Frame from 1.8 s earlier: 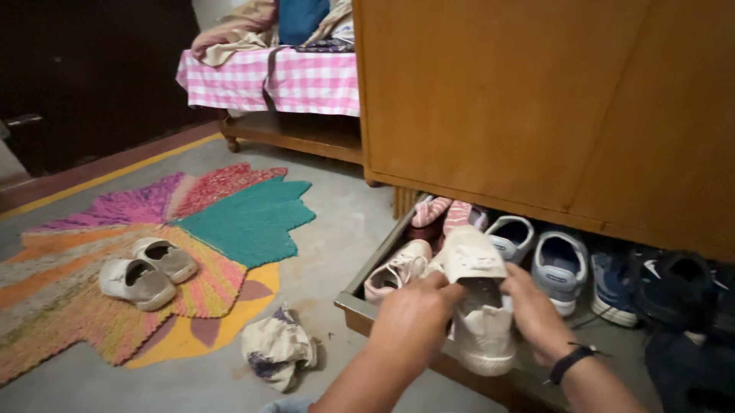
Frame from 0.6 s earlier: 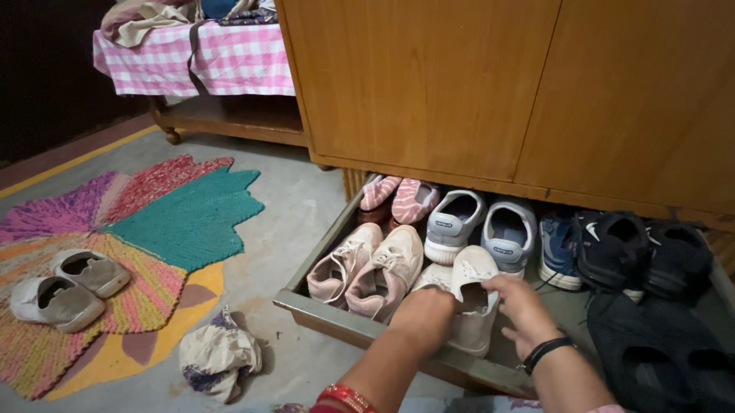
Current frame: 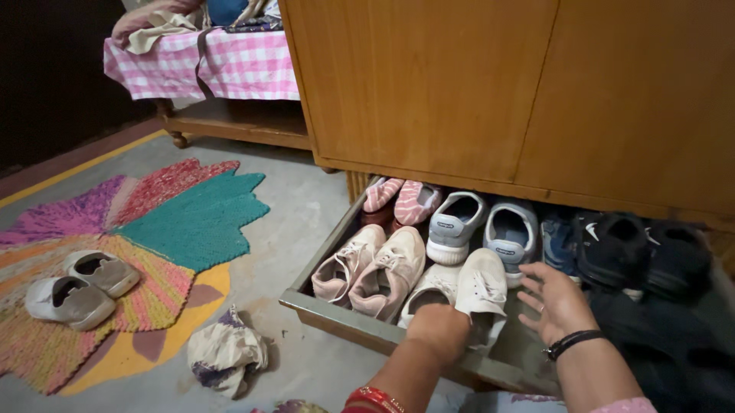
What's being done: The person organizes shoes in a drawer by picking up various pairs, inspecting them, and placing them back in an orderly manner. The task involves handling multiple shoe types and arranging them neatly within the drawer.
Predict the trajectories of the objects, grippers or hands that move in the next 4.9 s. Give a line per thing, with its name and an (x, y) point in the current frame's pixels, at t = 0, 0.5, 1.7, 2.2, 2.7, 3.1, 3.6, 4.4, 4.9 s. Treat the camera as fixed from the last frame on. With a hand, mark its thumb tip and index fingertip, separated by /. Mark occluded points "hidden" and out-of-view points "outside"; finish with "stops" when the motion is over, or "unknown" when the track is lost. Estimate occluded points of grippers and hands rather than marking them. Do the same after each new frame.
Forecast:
left hand: (457, 334)/(455, 334) (461, 312)/(461, 309) (490, 313)/(481, 307) (436, 243)/(440, 231) (443, 243)/(444, 205) (444, 234)/(446, 216) (446, 230)/(447, 212) (446, 230)/(448, 209) (446, 223)/(446, 212)
right hand: (526, 266)/(523, 267) (505, 281)/(502, 279) (508, 290)/(505, 286) (486, 267)/(495, 252) (459, 278)/(464, 258) (450, 274)/(458, 263) (450, 281)/(456, 264) (447, 275)/(460, 258) (452, 274)/(464, 253)

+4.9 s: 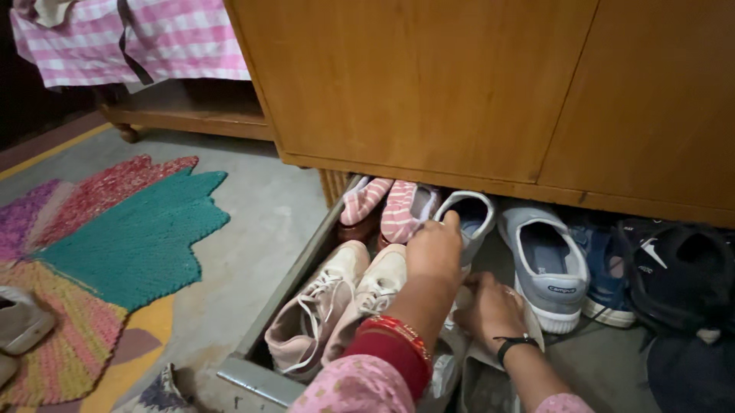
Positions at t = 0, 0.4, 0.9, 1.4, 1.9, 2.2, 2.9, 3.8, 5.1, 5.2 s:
grey sneaker with white sole: (465, 226) (466, 227) (466, 228) (467, 232) (464, 228) (449, 234) stops
left hand: (446, 242)/(446, 227) (453, 260)/(452, 227) (450, 255)/(447, 231) (454, 282)/(447, 242) (449, 280)/(439, 216) (435, 288)/(431, 221) (283, 370)/(276, 288) (15, 391)/outside outside outside
right hand: (456, 313)/(470, 280) (450, 304)/(478, 283) (476, 299)/(472, 287) (470, 309)/(478, 286) (468, 289)/(478, 274) (458, 286)/(471, 270) (296, 381)/(333, 302) outside/(21, 354) outside outside

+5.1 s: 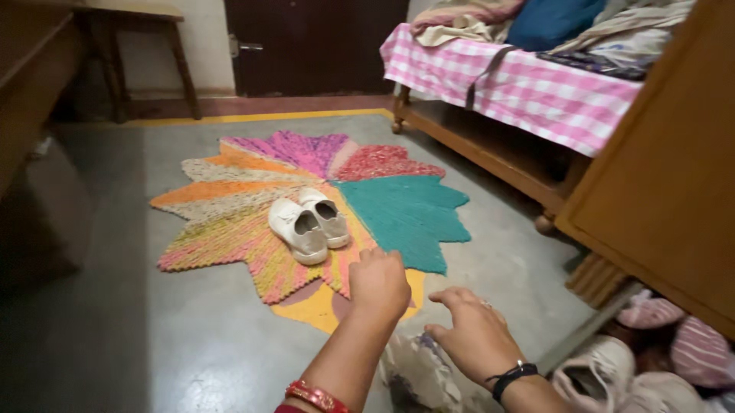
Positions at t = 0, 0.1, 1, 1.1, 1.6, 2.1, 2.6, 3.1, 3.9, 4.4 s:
white canvas shoe: (297, 231) (297, 231) (297, 231) (297, 231) (307, 231) (314, 255) (325, 244) (436, 216) (583, 273) (648, 340)
left hand: (398, 282)/(391, 269) (387, 269)/(382, 260) (333, 245)/(318, 209) (341, 248)/(328, 209) (327, 244)/(327, 246) (335, 287)/(334, 279) (351, 258)/(352, 261) (441, 263)/(443, 267) (543, 322)/(580, 279) (622, 396)/(672, 364)
right hand: (430, 329)/(433, 296) (421, 325)/(426, 294) (375, 285)/(382, 254) (376, 286)/(383, 253) (380, 290)/(391, 246) (395, 304)/(405, 261) (408, 304)/(421, 262) (477, 244)/(464, 259) (603, 312)/(588, 317) (700, 398)/(680, 374)

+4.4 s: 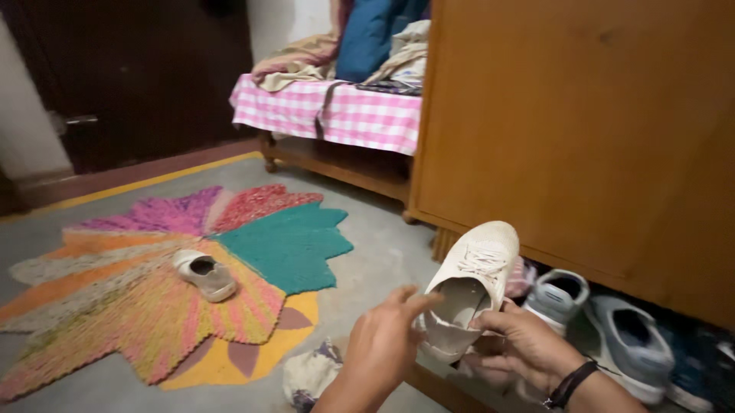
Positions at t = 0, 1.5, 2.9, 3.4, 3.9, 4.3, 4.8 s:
white canvas shoe: (469, 289) outside outside outside outside outside outside
left hand: (414, 333)/(436, 297) outside outside outside outside outside outside/(642, 412)
right hand: (473, 316)/(470, 305) outside outside outside outside outside outside

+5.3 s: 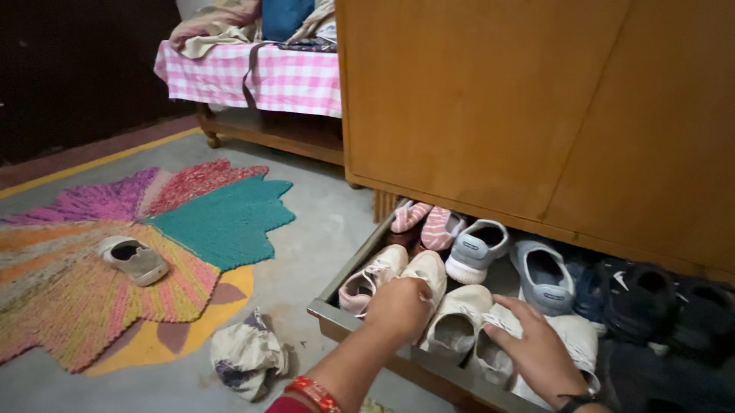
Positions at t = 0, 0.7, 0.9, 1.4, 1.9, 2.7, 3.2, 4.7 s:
white canvas shoe: (133, 259) (133, 259) (133, 259) (133, 259) (133, 259) (133, 259) (142, 259) (234, 212)
left hand: (424, 304)/(427, 299) (279, 278)/(279, 264) (252, 259)/(250, 242) (204, 239)/(203, 228) (124, 259)/(124, 247) (129, 253)/(112, 227) (145, 260)/(149, 262) (218, 239)/(216, 241)
right hand: (489, 331)/(497, 304) (333, 306)/(338, 278) (308, 302)/(315, 275) (251, 266)/(262, 251) (168, 241)/(186, 230) (164, 267)/(171, 252) (171, 266)/(180, 252) (226, 245)/(241, 224)

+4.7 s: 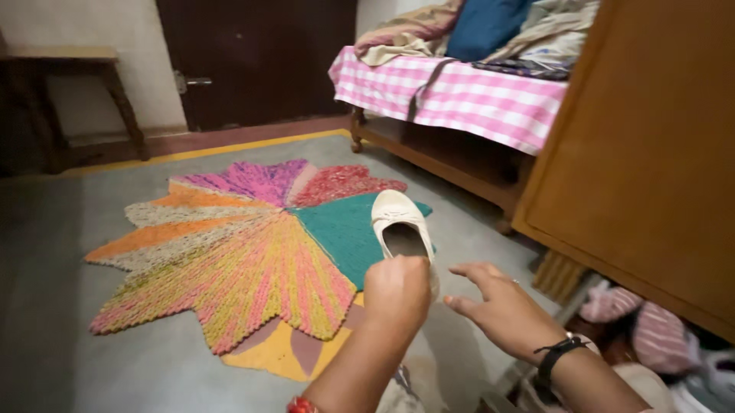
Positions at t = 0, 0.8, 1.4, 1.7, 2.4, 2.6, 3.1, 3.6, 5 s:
white canvas shoe: (403, 235) (689, 365) outside outside hidden hidden outside outside outside
left hand: (420, 280)/(418, 281) outside outside unknown
right hand: (447, 299)/(454, 270) outside outside unknown

